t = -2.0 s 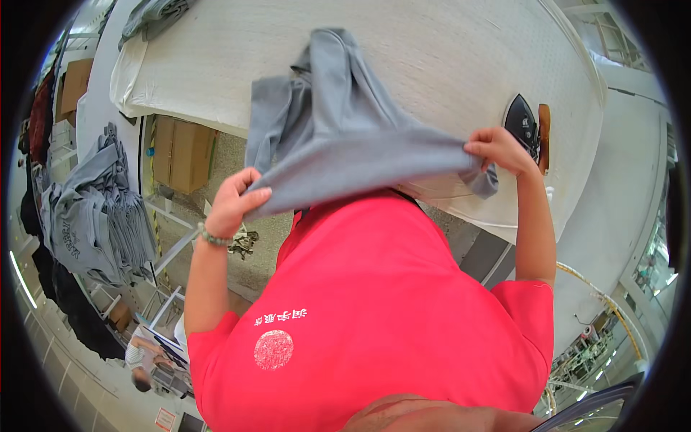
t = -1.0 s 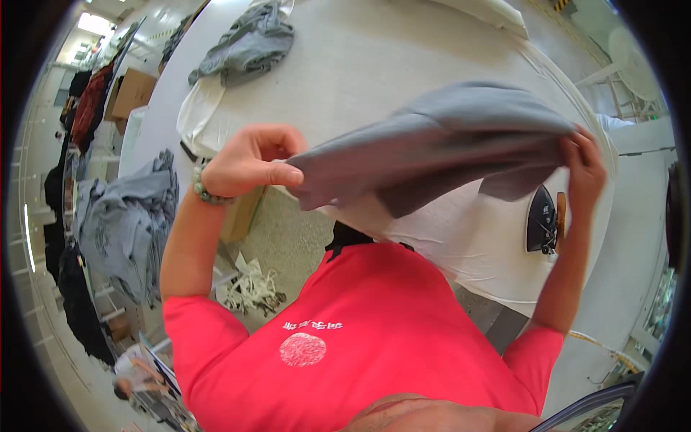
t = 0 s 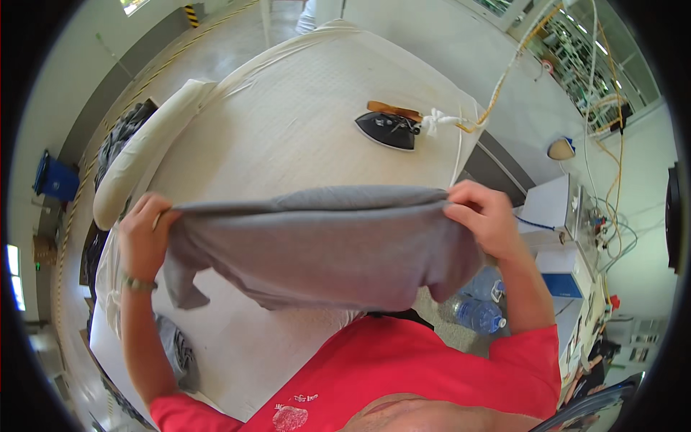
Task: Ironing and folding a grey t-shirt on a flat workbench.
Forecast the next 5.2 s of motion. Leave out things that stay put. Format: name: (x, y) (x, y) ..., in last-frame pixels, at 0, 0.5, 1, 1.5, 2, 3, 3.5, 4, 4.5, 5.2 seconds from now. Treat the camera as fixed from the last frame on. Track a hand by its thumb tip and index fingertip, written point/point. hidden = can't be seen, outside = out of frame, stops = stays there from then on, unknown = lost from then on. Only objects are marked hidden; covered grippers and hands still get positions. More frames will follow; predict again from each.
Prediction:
grey MERCI hoodie: (318, 246) (355, 117) (282, 227) (284, 232) (291, 235) (297, 215) (293, 206) (292, 213) (299, 210) (299, 220)
left hand: (172, 213)/(165, 213) (189, 78)/(186, 65) (194, 237)/(194, 230) (310, 277)/(303, 268) (315, 328)/(319, 328) (276, 148)/(284, 132) (272, 158)/(278, 156) (229, 162)/(231, 163) (226, 169)/(235, 164) (281, 143)/(282, 136)
right hand: (450, 211)/(451, 208) (452, 120)/(455, 116) (307, 328)/(307, 324) (329, 317)/(324, 313) (361, 205)/(362, 193) (370, 220)/(374, 208) (373, 221)/(375, 213) (380, 220)/(375, 216) (379, 215)/(378, 208) (380, 222)/(390, 219)

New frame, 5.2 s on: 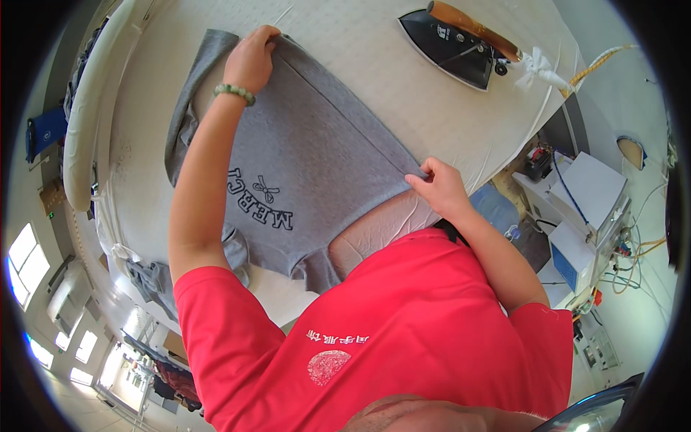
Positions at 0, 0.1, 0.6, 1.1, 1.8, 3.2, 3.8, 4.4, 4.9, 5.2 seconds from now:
grey MERCI hoodie: (297, 167) (299, 160) (272, 151) (276, 155) (290, 170) (282, 171) (289, 173) (297, 173) (299, 182) (297, 185)
left hand: (274, 43)/(276, 31) (278, 41)/(277, 30) (315, 78)/(295, 57) (328, 75)/(300, 53) (398, 132)/(366, 106) (314, 66)/(289, 48) (403, 138)/(380, 116) (381, 200)/(369, 187) (341, 252)/(336, 243) (379, 147)/(361, 126)
right hand: (410, 178)/(425, 174) (410, 177)/(425, 173) (305, 50)/(314, 40) (330, 66)/(335, 68) (447, 372)/(421, 359) (327, 81)/(334, 78) (394, 148)/(388, 131) (336, 135)/(327, 85) (345, 134)/(335, 88) (389, 137)/(391, 121)

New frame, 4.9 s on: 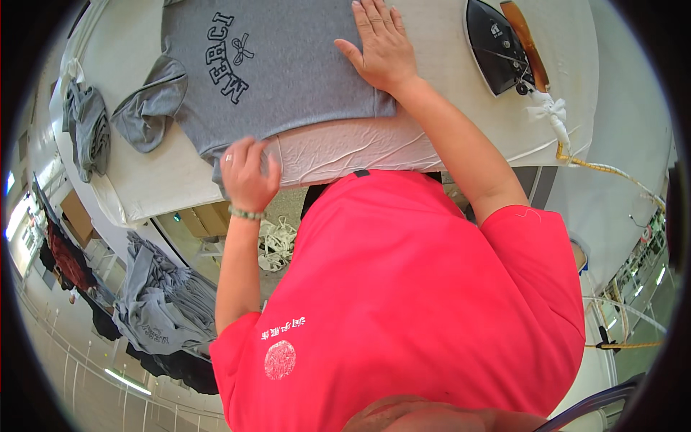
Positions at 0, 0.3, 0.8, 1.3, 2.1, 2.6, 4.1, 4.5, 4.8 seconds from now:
grey MERCI hoodie: (270, 59) (266, 61) (268, 60) (269, 61) (267, 50) (288, 39) (270, 57) stops
left hand: (264, 154)/(265, 141) (366, 71)/(364, 43) (377, 72)/(372, 43) (385, 77)/(376, 45) (368, 28)/outside outside (377, 41)/(361, 10) (376, 77)/(374, 45) (380, 77)/(375, 45)
right hand: (343, 45)/(365, 2) (381, 71)/(392, 59) (383, 61)/(380, 67) (389, 83)/(393, 72) outside (380, 54)/(381, 33) (388, 88)/(395, 85) (381, 107)/(396, 103) (379, 111)/(390, 110)

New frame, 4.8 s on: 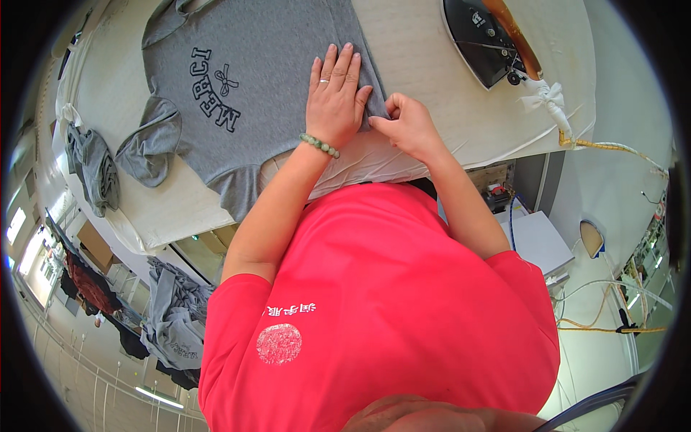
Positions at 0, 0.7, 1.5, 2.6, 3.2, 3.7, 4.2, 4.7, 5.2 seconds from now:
left hand: (369, 87)/(358, 55) (369, 86)/(358, 56) (380, 92)/(365, 58) (386, 108)/(391, 84) (353, 62)/(341, 34) (358, 69)/(349, 38) (379, 124)/(383, 101) (229, 192)/(228, 201) (217, 170)/(223, 177)
right hand: (373, 120)/(384, 117) (374, 113)/(380, 116) (378, 84)/(372, 88) (327, 15)/outside (362, 38)/(366, 30) (327, 44)/(324, 15) (331, 39)/(334, 6) (335, 94)/(344, 46) (206, 152)/(198, 157)

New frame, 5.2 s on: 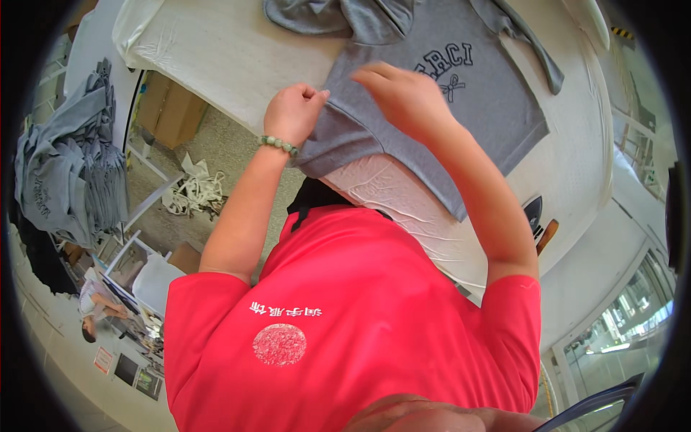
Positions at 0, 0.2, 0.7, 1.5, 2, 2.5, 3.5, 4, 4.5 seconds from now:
grey MERCI hoodie: (448, 108) (431, 106) (440, 105) (449, 90) stops
left hand: (324, 92)/(311, 100) (330, 99)/(319, 106) (325, 101)/(314, 97) (400, 0)/outside outside outside (393, 2)/outside outside outside
right hand: (377, 88)/(363, 77) (360, 47)/(355, 44) (356, 41)/(356, 37) outside outside (536, 5)/(538, 4) outside outside (522, 40)/(536, 32)

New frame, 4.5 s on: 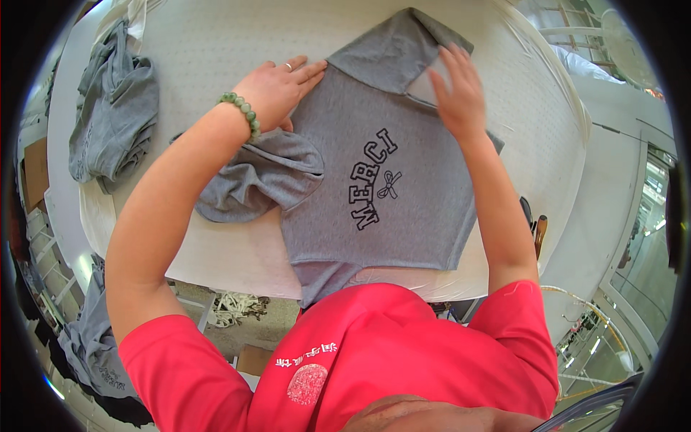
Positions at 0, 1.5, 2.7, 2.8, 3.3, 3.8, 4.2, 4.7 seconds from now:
grey MERCI hoodie: (391, 186) (379, 192) (361, 240) (363, 236) (370, 236) (369, 232) (371, 234) (367, 255)
black steam iron with wooden handle: (532, 224) (311, 122) (397, 203) stops
left hand: (282, 119)/(319, 70) (267, 146)/(275, 138) (296, 244)/(291, 247) (295, 238)/(289, 243) (315, 244)/(311, 242) (313, 245)/(309, 241) (313, 244)/(308, 241) (302, 238)/(291, 244)
right hand: (435, 71)/(444, 48) (313, 106)/(332, 101) (351, 258)/(350, 250) (351, 250)/(353, 242) (357, 247)/(360, 240) (356, 251)/(359, 244) (347, 249)/(348, 242) (283, 206)/(283, 193)

